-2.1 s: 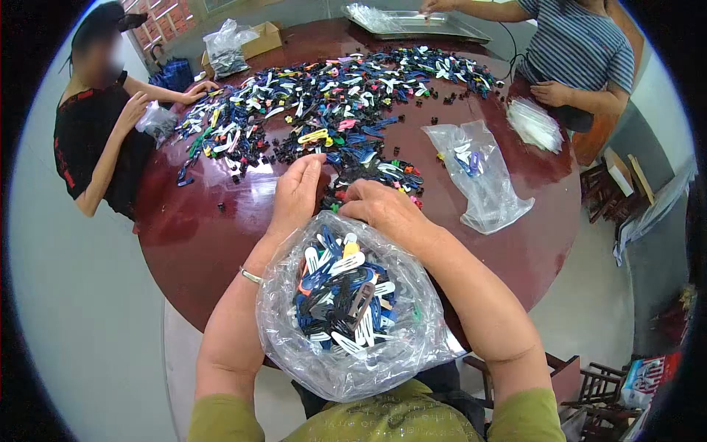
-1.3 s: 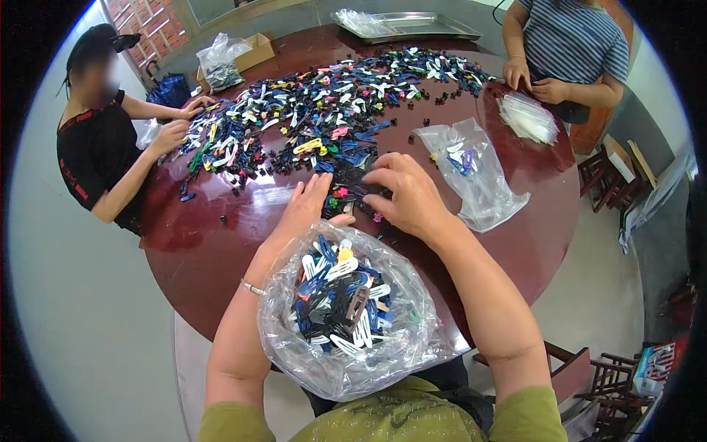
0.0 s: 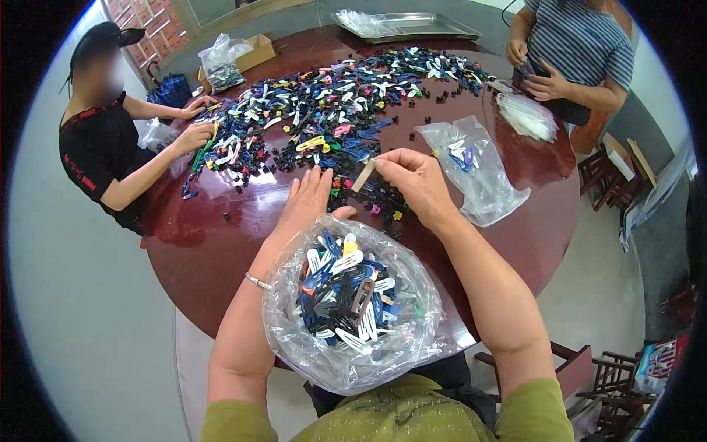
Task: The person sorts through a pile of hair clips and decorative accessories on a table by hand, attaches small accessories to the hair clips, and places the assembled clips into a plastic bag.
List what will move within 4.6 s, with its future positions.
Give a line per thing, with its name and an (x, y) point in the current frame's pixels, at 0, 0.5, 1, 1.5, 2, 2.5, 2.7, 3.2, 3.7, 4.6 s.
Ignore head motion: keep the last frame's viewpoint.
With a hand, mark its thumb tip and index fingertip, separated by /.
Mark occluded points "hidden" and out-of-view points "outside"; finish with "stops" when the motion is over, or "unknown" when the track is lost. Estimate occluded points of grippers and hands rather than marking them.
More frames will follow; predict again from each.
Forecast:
beige flat hair clip: (363, 175) (352, 247) stops
dark snap hair clip: hidden hidden (361, 191) (341, 224) (353, 223) hidden hidden hidden hidden hidden
left hand: (350, 213)/(324, 170) (347, 207)/(333, 171) (345, 197)/(343, 192) (332, 233)/(341, 224) (336, 220)/(340, 221) (336, 197)/(329, 174) (351, 205)/(334, 175) (352, 210)/(348, 177) (355, 211)/(341, 175) (353, 209)/(336, 174)
right hand: (378, 164)/(374, 166) (368, 190)/(372, 183) (381, 182)/(385, 183) (374, 214)/(381, 215) (385, 221)/(391, 217) (391, 181)/(399, 169) (386, 191)/(391, 175) (380, 173)/(384, 169) (372, 188)/(373, 181) (373, 186)/(374, 179)

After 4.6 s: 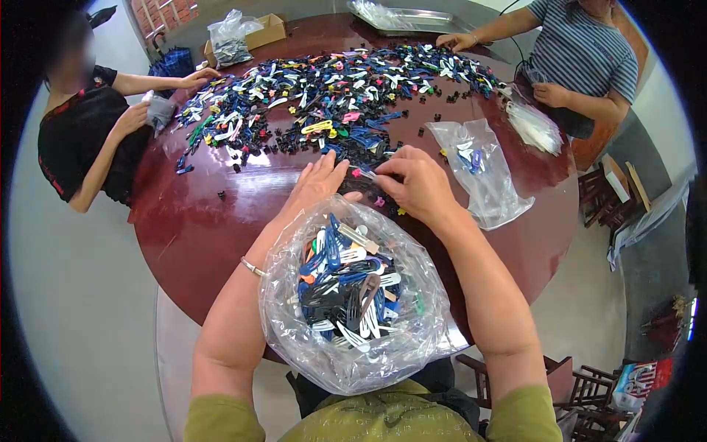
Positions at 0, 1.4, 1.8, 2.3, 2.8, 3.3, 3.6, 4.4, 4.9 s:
white snap hair clip: (372, 177) (320, 237) stops
blue snap hair clip: hidden hidden hidden hidden hidden hidden (388, 159) (391, 173) hidden
left hand: (357, 199)/(342, 161) (357, 208)/(343, 161) (358, 205)/(355, 166) (353, 199)/(352, 168) (352, 194)/(350, 169) (348, 183)/(345, 177) (347, 175)/(344, 170) (348, 180)/(346, 170) (336, 159)/(338, 148)
right hand: (381, 177)/(383, 170) (371, 189)/(379, 182) (374, 191)/(381, 185) (377, 194)/(383, 188) (384, 180)/(383, 169) (391, 170)/(393, 159) (389, 165)/(392, 156) (403, 156)/(398, 156) (362, 204)/(353, 169)

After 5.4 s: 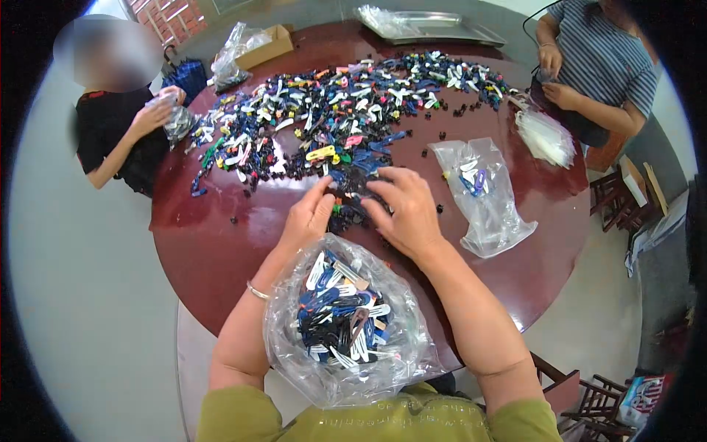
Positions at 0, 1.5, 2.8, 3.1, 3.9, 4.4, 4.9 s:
left hand: (329, 196)/(327, 178) (365, 235)/(353, 183) (354, 200)/(351, 165) (353, 202)/(352, 171) (359, 243)/(355, 184) stops
right hand: (369, 204)/(375, 186) outside outside outside/(281, 441) (290, 423)/(271, 406) (326, 411)/(304, 393) (330, 408)/(308, 387)

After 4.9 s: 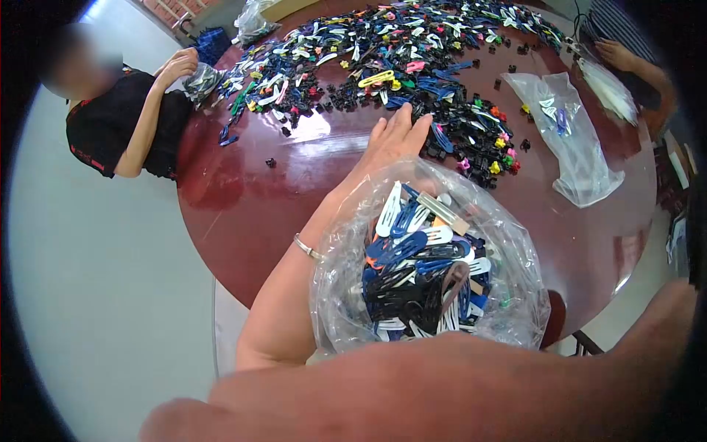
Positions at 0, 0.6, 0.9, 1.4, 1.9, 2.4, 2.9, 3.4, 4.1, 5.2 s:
left hand: (432, 186)/(423, 114) (429, 181)/(422, 111) (417, 190)/(424, 115) (430, 188)/(425, 116) (440, 188)/(417, 111) (439, 184)/(418, 118) (441, 172)/(408, 108) (434, 168)/(408, 109) (443, 174)/(418, 115) (460, 187)/(422, 104)
right hand: (416, 424)/(384, 396) (415, 425)/(383, 399) (424, 415)/(388, 388) (404, 400)/(369, 352) unknown

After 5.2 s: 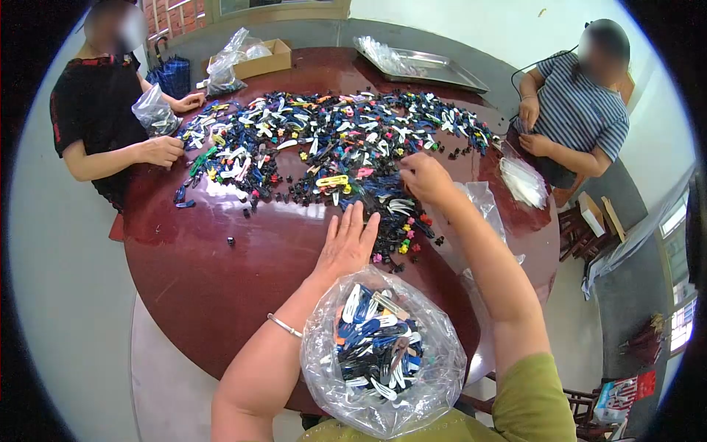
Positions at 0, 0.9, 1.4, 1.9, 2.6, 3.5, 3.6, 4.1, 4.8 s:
blue snap hair clip: hidden (407, 200) (408, 281) (387, 379) hidden hidden hidden hidden hidden
blue snap hair clip: hidden hidden hidden hidden (420, 212) (382, 330) stops
left hand: (393, 279)/(370, 212) (383, 269)/(363, 211) (376, 258)/(358, 214) (374, 258)/(369, 212) (377, 273)/(364, 209) (387, 274)/(366, 209) (384, 282)/(369, 212) (369, 246)/(347, 203) (347, 278)/(346, 219)
right hand: (401, 174)/(403, 164) (412, 210)/(411, 204) (435, 297)/(440, 281) (429, 230)/(432, 224) (433, 221)/(429, 221) (435, 223)/(433, 221) (434, 222)/(433, 220) (419, 276)/(422, 266) (411, 292)/(420, 282)

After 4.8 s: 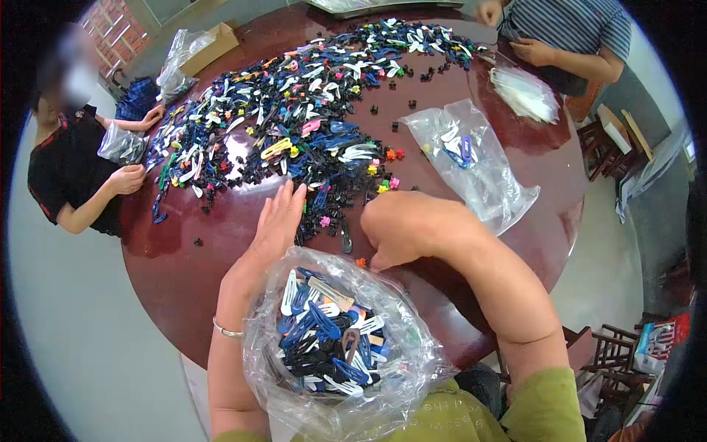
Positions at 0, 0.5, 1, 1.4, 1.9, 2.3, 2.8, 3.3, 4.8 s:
long yellow hair clip: (276, 148) (276, 148) (276, 148) (287, 162) (310, 193) (304, 204) stops
bunch of mixed hair clips: (328, 154) (328, 154) (317, 162) (319, 152) (330, 175) (315, 183) stops
white snap hair clip: hidden hidden hidden hidden (346, 172) (349, 175) (355, 183) (352, 180) (302, 301)
left hand: (316, 250)/(298, 186) (319, 214)/(281, 163) (277, 177)/(245, 159) (311, 136)/(287, 121) (330, 162)/(338, 148) (277, 180)/(267, 165) (287, 191)/(285, 173) (323, 242)/(290, 182) (334, 248)/(290, 179)
right hand: (375, 262)/(389, 245) (362, 175)/(376, 169) (345, 187)/(351, 145) (337, 188)/(356, 139) (342, 191)/(359, 123) (345, 193)/(340, 144) (360, 180)/(365, 159) (367, 184)/(371, 176) (335, 200)/(342, 200)

